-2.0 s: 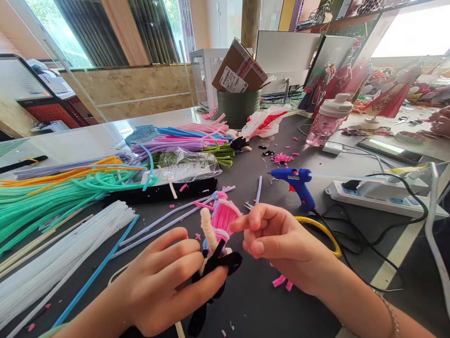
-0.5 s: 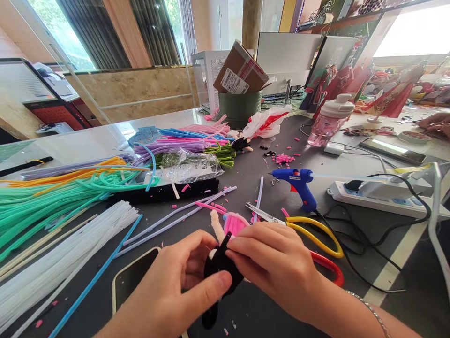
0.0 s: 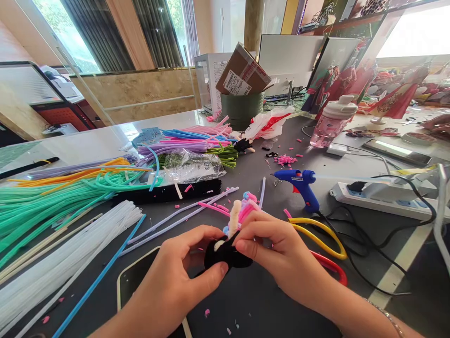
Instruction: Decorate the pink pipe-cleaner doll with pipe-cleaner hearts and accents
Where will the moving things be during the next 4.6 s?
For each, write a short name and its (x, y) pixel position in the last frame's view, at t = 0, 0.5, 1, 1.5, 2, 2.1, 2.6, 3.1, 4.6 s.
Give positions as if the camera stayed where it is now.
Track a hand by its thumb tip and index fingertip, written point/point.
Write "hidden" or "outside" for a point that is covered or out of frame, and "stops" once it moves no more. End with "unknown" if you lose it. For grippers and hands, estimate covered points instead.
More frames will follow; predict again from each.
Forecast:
pink pipe-cleaner doll with black hair: (233, 237) (233, 231) (232, 230) (235, 227) (230, 225) (230, 226) (231, 225) (237, 228) (234, 228)
left hand: (224, 264)/(232, 241) (225, 257)/(228, 234) (227, 262)/(231, 241) (226, 260)/(229, 235) (224, 245)/(222, 221) (225, 247)/(223, 222) (230, 258)/(232, 229) (224, 264)/(232, 239) (226, 256)/(224, 231)
right hand: (231, 242)/(238, 261) (231, 237)/(230, 248) (227, 241)/(229, 251) (234, 235)/(237, 248) (231, 243)/(231, 234) (231, 243)/(228, 235) (236, 237)/(230, 247) (239, 239)/(237, 258) (237, 230)/(242, 221)

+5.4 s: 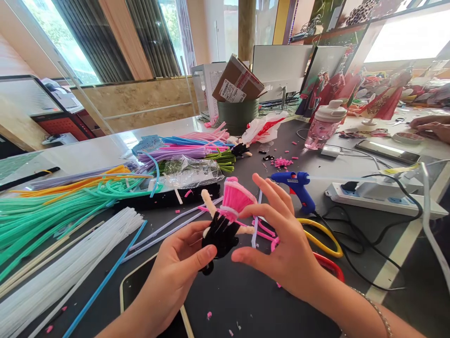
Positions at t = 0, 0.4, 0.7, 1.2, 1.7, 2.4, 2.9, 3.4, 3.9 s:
pink pipe-cleaner doll with black hair: (226, 222) (226, 223) (225, 224) (227, 230) (229, 232) (230, 234) (232, 234) (231, 234) (228, 230)
left hand: (221, 241)/(216, 225) (222, 242)/(216, 226) (220, 238)/(219, 223) (220, 236)/(226, 229) (221, 239)/(226, 230) (225, 239)/(227, 234) (231, 251)/(226, 236) (223, 248)/(224, 235) (232, 258)/(225, 242)
right hand: (227, 249)/(239, 223) (238, 227)/(240, 226) (245, 224)/(236, 235) (236, 236)/(239, 239) (245, 234)/(245, 248) (241, 241)/(235, 249) (238, 241)/(244, 258) (237, 241)/(241, 252) (237, 233)/(244, 244)

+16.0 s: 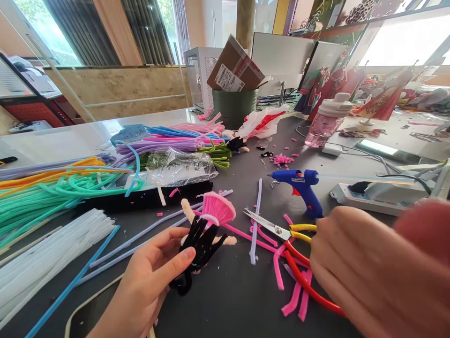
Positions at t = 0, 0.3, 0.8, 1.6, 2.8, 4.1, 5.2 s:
pink pipe-cleaner doll with black hair: (206, 231) (206, 234) (219, 251) (223, 255) (227, 256) (222, 263) (224, 266)
left hand: (201, 245)/(195, 227) (200, 245)/(198, 232) (212, 260)/(214, 249) (215, 264)/(217, 254) (220, 269)/(220, 257) (235, 295)/(219, 278) (229, 294)/(224, 277)
right hand: (333, 207)/(300, 273) (267, 246)/(261, 233) (244, 257)/(237, 258) (242, 260)/(241, 268) (243, 258)/(244, 275) (239, 274)/(226, 283) (241, 276)/(233, 289)

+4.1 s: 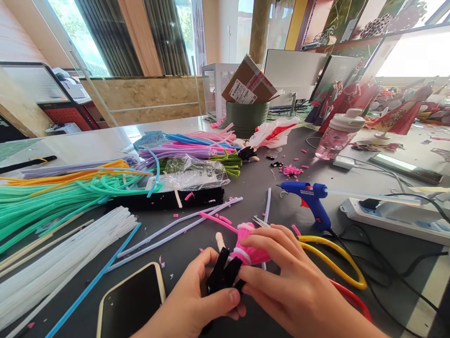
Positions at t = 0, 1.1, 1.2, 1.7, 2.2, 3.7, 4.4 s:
pink pipe-cleaner doll with black hair: (236, 263) (237, 266) (238, 266) (240, 273) (238, 271) (267, 234) (246, 234)
left hand: (248, 291)/(231, 277) (242, 290)/(236, 276) (243, 293)/(236, 278) (243, 320)/(231, 295) (244, 309)/(231, 291) (255, 247)/(256, 235) (263, 243)/(260, 231)
right hand: (251, 273)/(239, 280) (253, 276)/(245, 286) (255, 274)/(243, 290) (251, 282)/(250, 302) (250, 280)/(251, 287) (285, 240)/(263, 235) (262, 251)/(253, 245)

